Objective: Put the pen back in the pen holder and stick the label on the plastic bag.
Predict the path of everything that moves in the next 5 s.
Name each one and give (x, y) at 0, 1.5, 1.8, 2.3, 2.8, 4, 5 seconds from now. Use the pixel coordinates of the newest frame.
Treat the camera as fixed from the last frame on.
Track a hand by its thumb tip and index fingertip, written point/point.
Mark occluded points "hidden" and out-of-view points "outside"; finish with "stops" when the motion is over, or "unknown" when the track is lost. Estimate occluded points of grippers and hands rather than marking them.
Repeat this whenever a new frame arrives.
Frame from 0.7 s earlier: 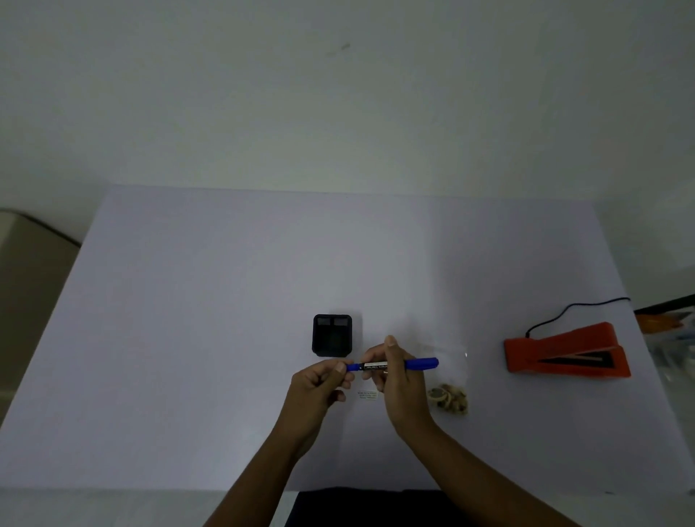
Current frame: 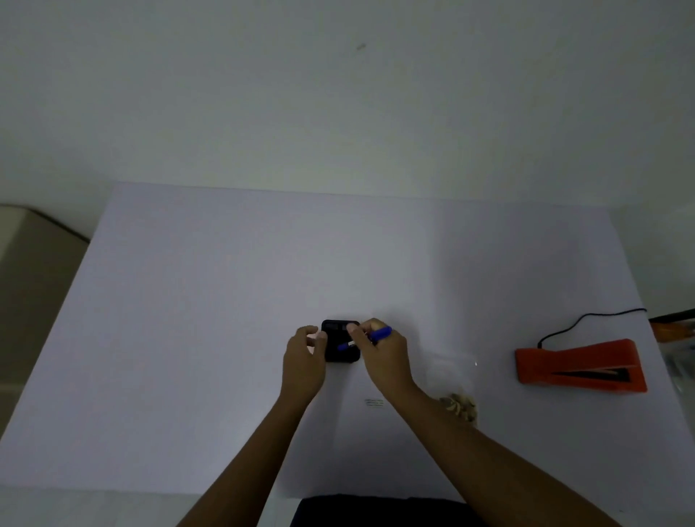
blue marker pen: (365, 339) (352, 277) stops
black mesh pen holder: (340, 340) (341, 288) stops
small white written label: (374, 403) (374, 403) (375, 403) (377, 403) (380, 402) (458, 372) (463, 373)
left hand: (320, 332)/(320, 329) (365, 369)/(359, 383) (391, 409)/(378, 409) (376, 401)/(373, 409) (363, 387)/(368, 396) (453, 380)/(444, 378) (453, 369)/(449, 372)
right hand: (352, 328)/(355, 342) (394, 343)/(390, 344) (410, 412)/(402, 400) (403, 413)/(394, 401) (396, 413)/(385, 400) (465, 375)/(471, 386) (458, 369)/(457, 375)

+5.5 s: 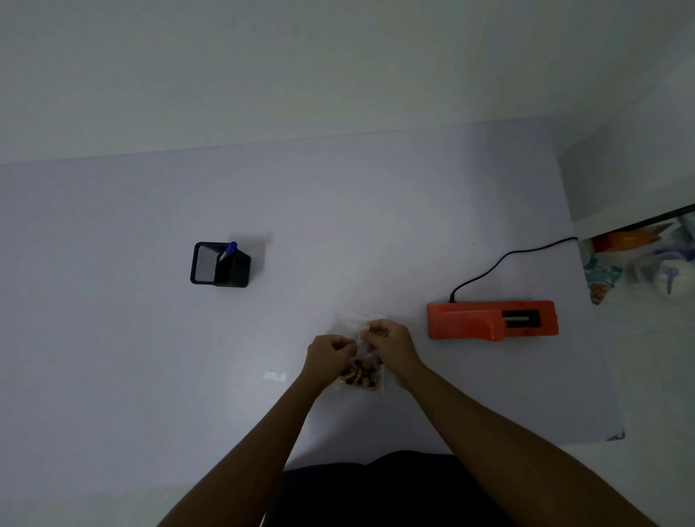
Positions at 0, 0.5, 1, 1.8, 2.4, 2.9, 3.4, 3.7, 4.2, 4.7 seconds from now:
small white written label: (359, 343) hidden hidden hidden hidden (358, 342) (351, 339) (330, 277) (328, 247) (328, 247)
clear plastic bag of nuts: (359, 358) (357, 358) (357, 358) (357, 355) (358, 356) (357, 354) (354, 353) (334, 288) (331, 260) (331, 260)
left hand: (354, 344)/(358, 345) (345, 341)/(344, 350) (346, 339)/(346, 349) (354, 334)/(333, 340) (364, 331)/(336, 333) (351, 335)/(333, 337) (333, 354)/(325, 363) (318, 300)/(303, 297) (317, 289)/(303, 279) (458, 322)/(426, 308)
right hand: (364, 336)/(363, 334) (353, 342)/(358, 335) (358, 341)/(364, 337) (358, 341)/(380, 344) (374, 334)/(380, 341) (370, 336)/(380, 342) (379, 370)/(377, 376) (358, 311)/(357, 309) (358, 302)/(364, 297) (489, 369)/(500, 359)

